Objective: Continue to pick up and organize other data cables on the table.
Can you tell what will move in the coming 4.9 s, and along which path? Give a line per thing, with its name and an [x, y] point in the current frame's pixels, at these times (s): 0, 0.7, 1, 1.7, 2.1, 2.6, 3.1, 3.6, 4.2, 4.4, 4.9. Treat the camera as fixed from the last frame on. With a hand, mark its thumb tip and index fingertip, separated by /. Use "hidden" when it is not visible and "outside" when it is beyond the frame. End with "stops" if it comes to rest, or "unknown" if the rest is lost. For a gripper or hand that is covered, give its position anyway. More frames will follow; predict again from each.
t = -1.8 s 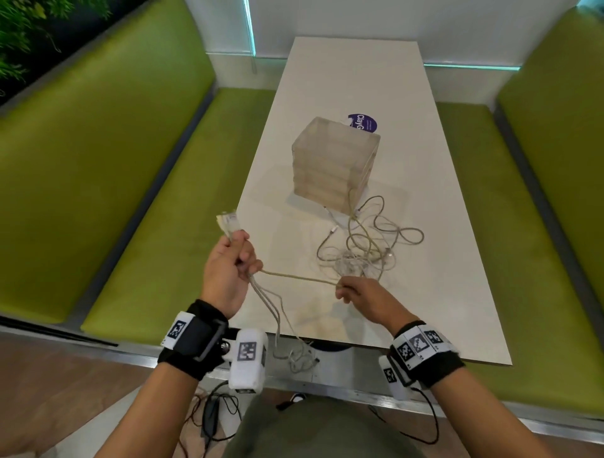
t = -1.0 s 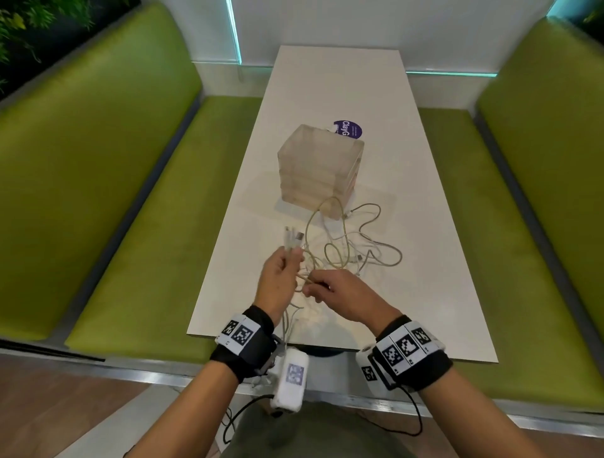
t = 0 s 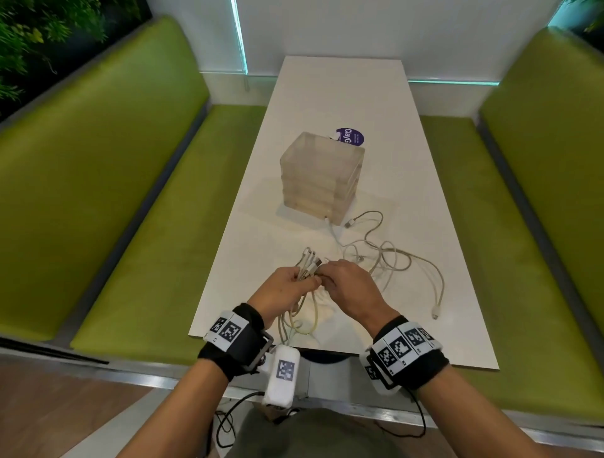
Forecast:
bundle of data cables: [300, 288] [294, 271] [307, 270] [319, 280] [316, 277] [299, 269] [300, 268] [272, 237] [288, 287] [284, 287] [285, 294]
grey braided data cable: [379, 246] [379, 246] [379, 246] [379, 246] [379, 246] [379, 246] [379, 246] [342, 269] [353, 268] stops
left hand: [319, 276]/[312, 286] [304, 257]/[296, 266] [314, 256]/[310, 267] [332, 269]/[325, 282] [325, 259]/[327, 275] [307, 257]/[304, 267] [310, 256]/[303, 265] [282, 218]/[275, 228] [311, 274]/[296, 280] [308, 271]/[294, 280] [300, 263]/[293, 282]
right hand: [320, 275]/[317, 278] [322, 278]/[318, 284] [316, 284]/[316, 288] [330, 272]/[322, 274] [329, 275]/[322, 269] [335, 272]/[336, 276] [325, 274]/[328, 259] [344, 267]/[344, 261] [318, 268]/[309, 245] [319, 265]/[309, 240] [315, 285]/[312, 283]

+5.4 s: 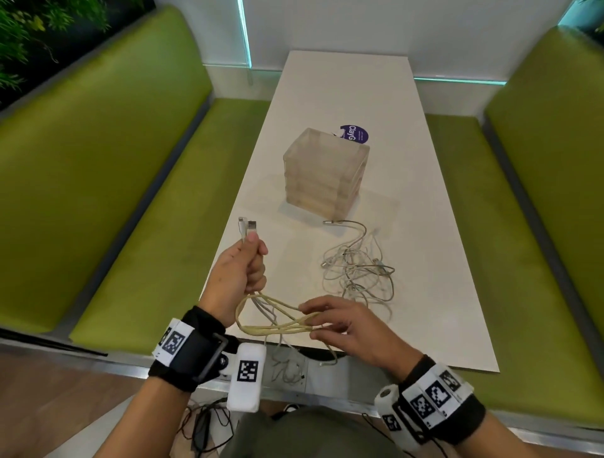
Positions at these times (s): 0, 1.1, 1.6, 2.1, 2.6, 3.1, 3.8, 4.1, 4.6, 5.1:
bundle of data cables: [260, 302] [254, 294] [261, 292] [276, 291] [323, 283] [293, 282] [287, 279] [290, 278] [284, 277] [272, 273]
grey braided data cable: [359, 267] [359, 267] [359, 267] [348, 252] [343, 274] [343, 264] [353, 258] [349, 259] [337, 244] [326, 240]
left hand: [251, 233]/[262, 254] [243, 230]/[254, 252] [255, 236]/[265, 259] [292, 266]/[289, 278] [345, 285]/[342, 288] [317, 271]/[305, 279] [309, 264]/[304, 267] [311, 263]/[305, 267] [293, 243]/[295, 258] [278, 236]/[276, 236]
right hand: [312, 331]/[302, 322] [364, 314]/[352, 313] [341, 314]/[330, 309] [342, 280]/[335, 275] [355, 246]/[351, 243] [398, 213]/[396, 213] [396, 236]/[390, 229] [394, 226]/[387, 220] [328, 316]/[320, 297] [342, 270]/[344, 268]

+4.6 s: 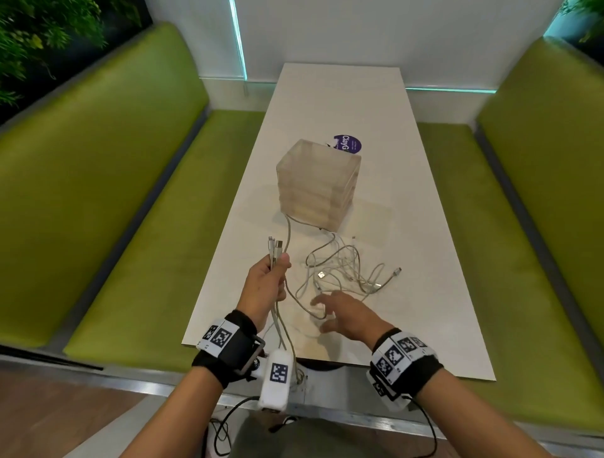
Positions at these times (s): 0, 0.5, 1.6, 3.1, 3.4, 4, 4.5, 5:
bundle of data cables: [276, 288] [264, 284] [258, 279] [302, 271] [273, 276] [255, 273] [254, 273] [263, 274]
grey braided data cable: [326, 255] [315, 251] [318, 274] [326, 270] [311, 255] [317, 244] [313, 240] [312, 236]
white data cable: [342, 276] [331, 279] [341, 313] [341, 313] [341, 313] [348, 298] [350, 285] [332, 275]
left hand: [284, 254]/[287, 268] [269, 247]/[268, 247] [242, 240]/[255, 249] [320, 261]/[316, 269] [283, 246]/[281, 261] [257, 236]/[259, 251] [255, 236]/[259, 251] [268, 240]/[271, 257]
right hand: [321, 326]/[314, 307] [333, 280]/[336, 278] [310, 296]/[313, 306] [321, 261]/[317, 271] [332, 259]/[328, 269] [344, 351]/[337, 342] [376, 240]/[376, 247] [338, 275]/[337, 260]

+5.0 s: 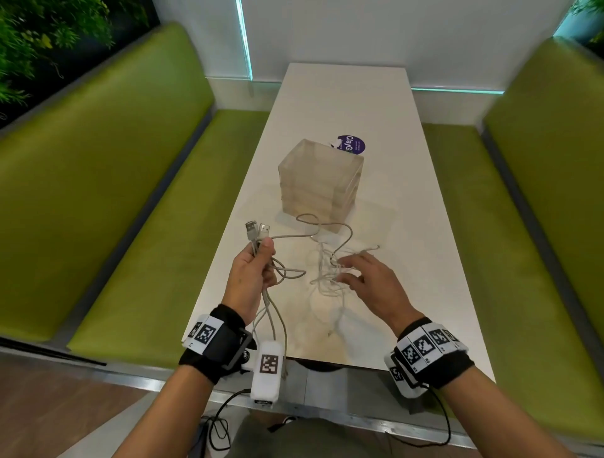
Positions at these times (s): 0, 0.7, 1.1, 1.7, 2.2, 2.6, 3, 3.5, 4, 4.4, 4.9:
bundle of data cables: [262, 274] [287, 277] [247, 260] [238, 255] [291, 253] [283, 244] [280, 279] [291, 287] [283, 289] [265, 286] [264, 287]
grey braided data cable: [311, 236] [308, 263] [303, 236] [286, 232] [304, 250] [306, 236] [317, 260] [318, 304] [319, 304] [296, 339] [291, 330]
left hand: [267, 240]/[271, 256] [297, 247]/[304, 263] [244, 221]/[255, 237] [228, 214]/[242, 225] [310, 228]/[306, 244] [294, 218]/[293, 235] [296, 263]/[287, 276] [317, 280]/[310, 263] [301, 260]/[297, 260] [272, 252]/[280, 265] [271, 252]/[276, 267]
right hand: [338, 275]/[337, 261] [316, 265]/[317, 269] [353, 230]/[359, 235] [332, 266]/[328, 260] [315, 242]/[304, 238] [337, 240]/[338, 245] [327, 250]/[314, 206] [310, 299]/[308, 301] [320, 306]/[319, 307] [326, 380]/[306, 358] [351, 322]/[342, 321]

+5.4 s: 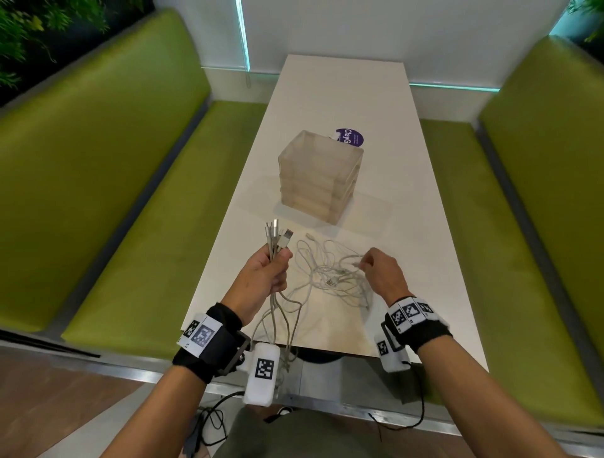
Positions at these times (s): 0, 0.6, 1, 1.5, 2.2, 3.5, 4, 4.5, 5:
bundle of data cables: [275, 279] [289, 261] [289, 260] [250, 241] [292, 254] [247, 265] [260, 280] [256, 276] [261, 276]
white data cable: [335, 272] [326, 263] [324, 266] [309, 263] [317, 272] [286, 286] [303, 299] [294, 305] [287, 307]
left hand: [285, 250]/[287, 260] [292, 232]/[309, 232] [295, 239]/[308, 235] [245, 209]/[254, 214] [311, 245]/[311, 251] [260, 241]/[258, 250] [284, 263]/[278, 266] [273, 255]/[264, 261] [273, 255]/[274, 263]
right hand: [361, 262]/[363, 265] [308, 231]/[310, 219] [302, 223]/[310, 214] [321, 269]/[325, 273] [313, 221]/[316, 232] [303, 296]/[300, 299] [304, 328]/[303, 327] [334, 329]/[323, 325] [355, 284]/[351, 280]

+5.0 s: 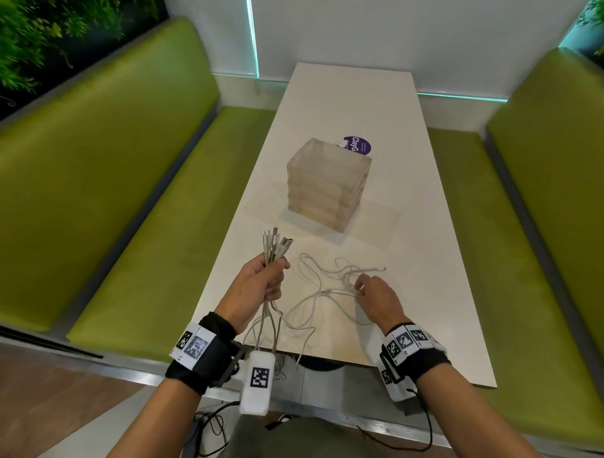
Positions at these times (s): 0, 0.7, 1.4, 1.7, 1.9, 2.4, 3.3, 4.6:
bundle of data cables: [269, 283] [278, 283] [273, 278] [209, 259] [199, 258] [268, 272] [268, 292] [303, 286]
white data cable: [297, 316] [304, 321] [274, 304] [261, 297] [250, 296] hidden hidden hidden
white data cable: [340, 281] [346, 279] [308, 284] [299, 266] [297, 254] [299, 286] [293, 340] hidden
left hand: [281, 262]/[282, 271] [283, 257]/[293, 263] [275, 249]/[287, 253] [191, 224]/[198, 228] [184, 225]/[190, 229] [276, 240]/[274, 255] [279, 256]/[276, 277] [312, 264]/[321, 257]
right hand: [361, 292]/[357, 288] [348, 261]/[343, 261] [289, 284]/[292, 289] [342, 272]/[338, 286] [355, 257]/[350, 270] [298, 273]/[296, 290] [309, 334]/[303, 301] [319, 281]/[332, 277]

